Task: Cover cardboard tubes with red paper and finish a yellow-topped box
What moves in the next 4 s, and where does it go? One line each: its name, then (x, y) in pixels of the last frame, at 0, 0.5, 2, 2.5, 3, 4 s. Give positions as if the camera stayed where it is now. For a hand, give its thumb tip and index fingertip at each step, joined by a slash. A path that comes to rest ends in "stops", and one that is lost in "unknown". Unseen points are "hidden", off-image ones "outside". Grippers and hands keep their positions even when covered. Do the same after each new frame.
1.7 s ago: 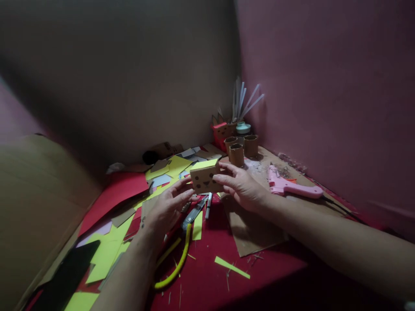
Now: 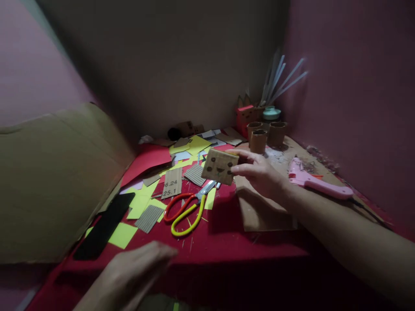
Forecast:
yellow-topped cardboard box with a face: (220, 167) (224, 167) (214, 213) (214, 214) (212, 216) (218, 180)
small cardboard square: (149, 218) (149, 218) (138, 202) (177, 159) (201, 157) (201, 157)
corrugated cardboard piece: (196, 175) (196, 175) (196, 175) (196, 175) (196, 175) (159, 159)
right hand: (232, 169)/(226, 154) (232, 171)/(225, 157) (230, 223)/(205, 195) (227, 232)/(206, 192) (224, 229)/(205, 189) (222, 194)/(217, 164)

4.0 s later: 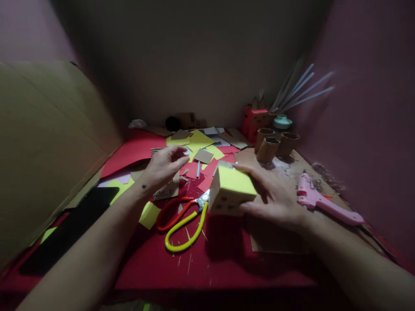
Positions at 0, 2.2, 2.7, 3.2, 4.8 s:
yellow-topped cardboard box with a face: (231, 190) (254, 170) stops
large red paper sheet: (132, 152) (132, 152) (132, 152) (132, 152) (146, 137)
yellow paper scrap: (199, 140) (199, 140) (199, 139) (197, 123) (203, 141)
left hand: (191, 159)/(189, 154) (193, 171)/(194, 170) (194, 152)/(192, 149) (191, 136)/(188, 132) (144, 149)/(143, 142)
right hand: (238, 208)/(231, 170) (194, 291)/(227, 297) (200, 262)/(222, 252) (196, 258)/(215, 252) (205, 259)/(222, 259)

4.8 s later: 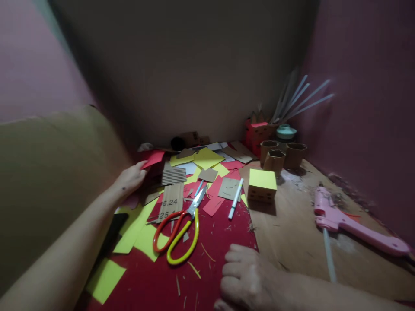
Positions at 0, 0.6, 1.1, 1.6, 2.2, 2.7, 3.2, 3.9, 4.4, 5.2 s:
large red paper sheet: (152, 161) (136, 153) (114, 142) (190, 218) (198, 195) (196, 194) (195, 205) (163, 273) (165, 242) (165, 242)
scissors with red and yellow handles: (184, 225) (184, 225) (184, 225) (181, 232) (177, 243) (167, 247) (125, 232) (106, 250) (75, 280) (75, 280)
right hand: (212, 302)/(232, 300) (215, 299)/(230, 305) (217, 305)/outside (224, 230)/(226, 239) (236, 221)/(229, 215) (238, 223)/(236, 218) (233, 225)/(231, 225) (230, 242)/(238, 264) (219, 266)/(214, 245) (249, 237)/(241, 236)

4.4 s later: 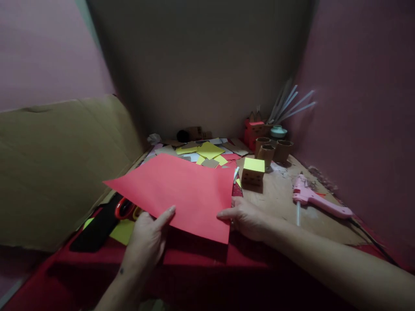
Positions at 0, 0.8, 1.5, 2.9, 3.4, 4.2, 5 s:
cardboard tube: (265, 156) (265, 156) (266, 153) (236, 204) (226, 204) (228, 205) (209, 215)
right hand: (217, 217)/(214, 206) (240, 195)/(235, 197) (271, 153)/(270, 151) (249, 193)/(245, 197) (252, 186)/(245, 181) (241, 197)/(236, 186) (233, 210)/(234, 209)

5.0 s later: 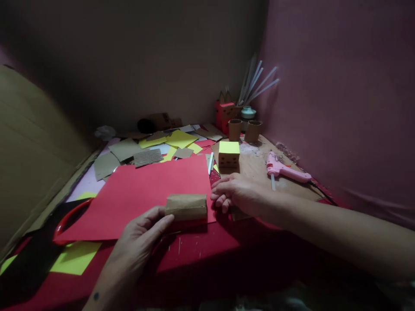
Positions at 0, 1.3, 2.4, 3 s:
large red paper sheet: (147, 197) (147, 197) (152, 192) (133, 189)
cardboard tube: (187, 210) (193, 208) (192, 199) (191, 207)
left hand: (180, 215)/(183, 206) (185, 218)/(187, 209) (172, 212)/(184, 214) (182, 219)/(185, 214)
right hand: (212, 199)/(213, 197) (207, 206)/(211, 196) (199, 194)/(200, 190) (208, 202)/(196, 191)

